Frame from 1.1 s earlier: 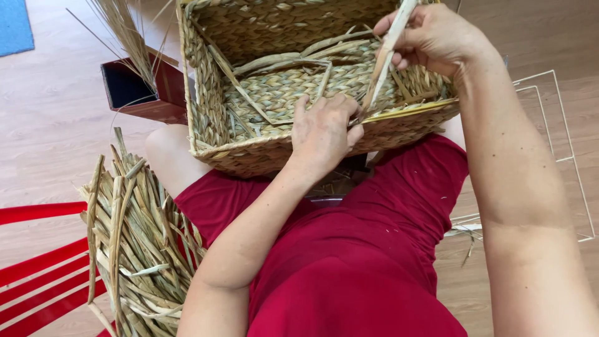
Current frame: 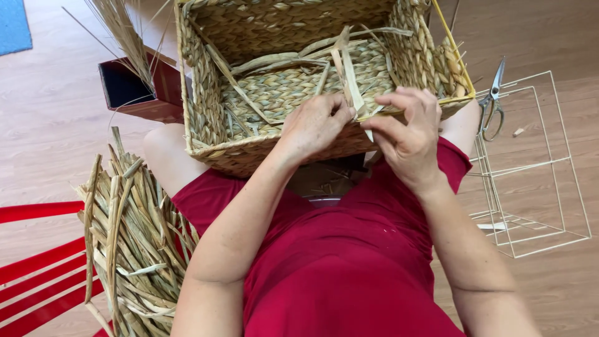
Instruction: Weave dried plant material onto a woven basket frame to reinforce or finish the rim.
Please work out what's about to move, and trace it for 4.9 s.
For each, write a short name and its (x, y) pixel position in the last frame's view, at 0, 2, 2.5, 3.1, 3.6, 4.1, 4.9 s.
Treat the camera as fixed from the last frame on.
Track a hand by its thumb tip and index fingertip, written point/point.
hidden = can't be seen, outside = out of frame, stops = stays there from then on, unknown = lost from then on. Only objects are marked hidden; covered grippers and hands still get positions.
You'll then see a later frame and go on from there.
long dried plant strand: (346, 66) hidden hidden (392, 36) (397, 40) (400, 40) (409, 44)
left hand: (352, 110)/(344, 116) (361, 127)/(357, 120) (357, 116)/(352, 114) (358, 115)/(354, 112) (363, 128)/(354, 114) (357, 127)/(353, 107) (351, 121)/(354, 99)

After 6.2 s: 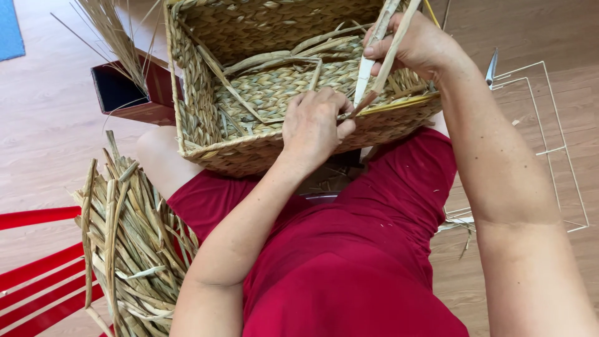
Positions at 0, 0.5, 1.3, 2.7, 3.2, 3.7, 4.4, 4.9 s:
rectangular woven basket: (305, 81) (307, 80) (301, 85) (288, 79) (284, 78) (282, 82) (284, 82) (279, 84)
long dried plant strand: (395, 39) (373, 47) (421, 191) hidden hidden hidden (357, 44) (329, 63)
left hand: (352, 126)/(345, 111) (352, 117)/(347, 110) (347, 113)/(335, 118) (316, 143)/(331, 133) (329, 128)/(323, 125) (321, 131)/(325, 124) (330, 140)/(325, 127) (322, 125)/(317, 129)
right hand: (367, 50)/(366, 43) (351, 85)/(347, 81) (434, 192)/(438, 182) unknown

